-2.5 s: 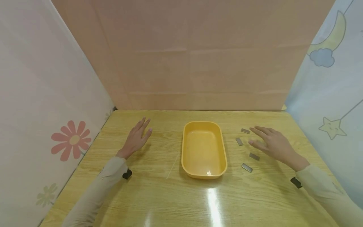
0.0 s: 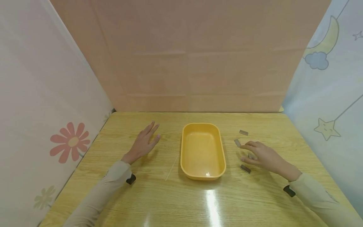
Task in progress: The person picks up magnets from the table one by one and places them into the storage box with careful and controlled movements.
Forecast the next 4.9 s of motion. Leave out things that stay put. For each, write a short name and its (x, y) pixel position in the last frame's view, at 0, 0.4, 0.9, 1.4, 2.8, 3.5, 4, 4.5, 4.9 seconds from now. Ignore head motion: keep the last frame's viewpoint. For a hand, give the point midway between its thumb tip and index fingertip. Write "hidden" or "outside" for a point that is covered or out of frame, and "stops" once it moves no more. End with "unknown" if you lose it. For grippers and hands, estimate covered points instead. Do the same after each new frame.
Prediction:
left hand: (160, 131) (162, 133) (165, 135) (168, 137) (176, 141) (180, 142) (182, 143) (184, 144) (185, 144)
right hand: (245, 155) (245, 158) (245, 161) (245, 165) (246, 170) stops

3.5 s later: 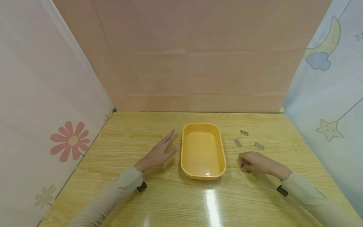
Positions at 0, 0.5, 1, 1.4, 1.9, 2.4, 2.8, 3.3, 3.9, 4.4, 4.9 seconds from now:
small gray rectangular magnet: (246, 169) (246, 169) (246, 169) (246, 169) (247, 170) (247, 170) (246, 169) (245, 168) (244, 165) (242, 160) (240, 157)
left hand: (180, 142) (182, 143) (184, 144) stops
right hand: (245, 170) (245, 170) (245, 170) (246, 170) (245, 170) (246, 171) (245, 170) (244, 168) (243, 164) (243, 160) (241, 158)

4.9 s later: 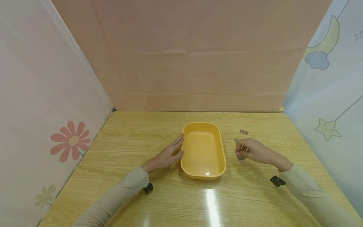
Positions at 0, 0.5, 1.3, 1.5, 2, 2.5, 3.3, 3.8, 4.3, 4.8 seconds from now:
small gray rectangular magnet: (240, 156) (236, 154) (233, 152) (233, 151) (229, 150) (226, 150) (220, 151) (214, 153) (210, 154) (205, 155)
right hand: (241, 157) (238, 154) (236, 151) (235, 151) (233, 151) (230, 150) (223, 153) (218, 153) (214, 154) (209, 155)

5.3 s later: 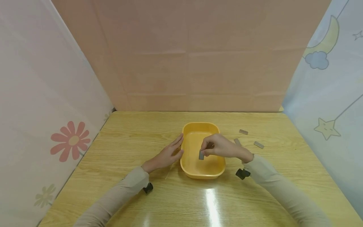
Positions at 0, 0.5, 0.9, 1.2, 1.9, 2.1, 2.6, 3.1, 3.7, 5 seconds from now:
small gray rectangular magnet: (201, 155) (197, 157) (195, 160) (193, 162) (190, 165) (189, 165) (189, 166) (188, 167) (189, 167) hidden
right hand: (205, 155) (201, 157) (199, 160) (197, 162) (193, 165) stops

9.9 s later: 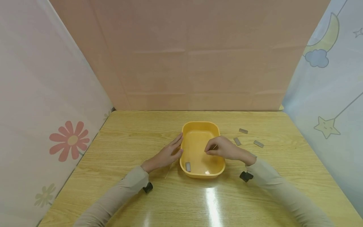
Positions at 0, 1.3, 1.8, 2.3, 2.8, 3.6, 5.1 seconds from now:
right hand: (209, 155) (222, 149) (229, 147) (237, 150) (244, 151) (251, 155) (251, 156)

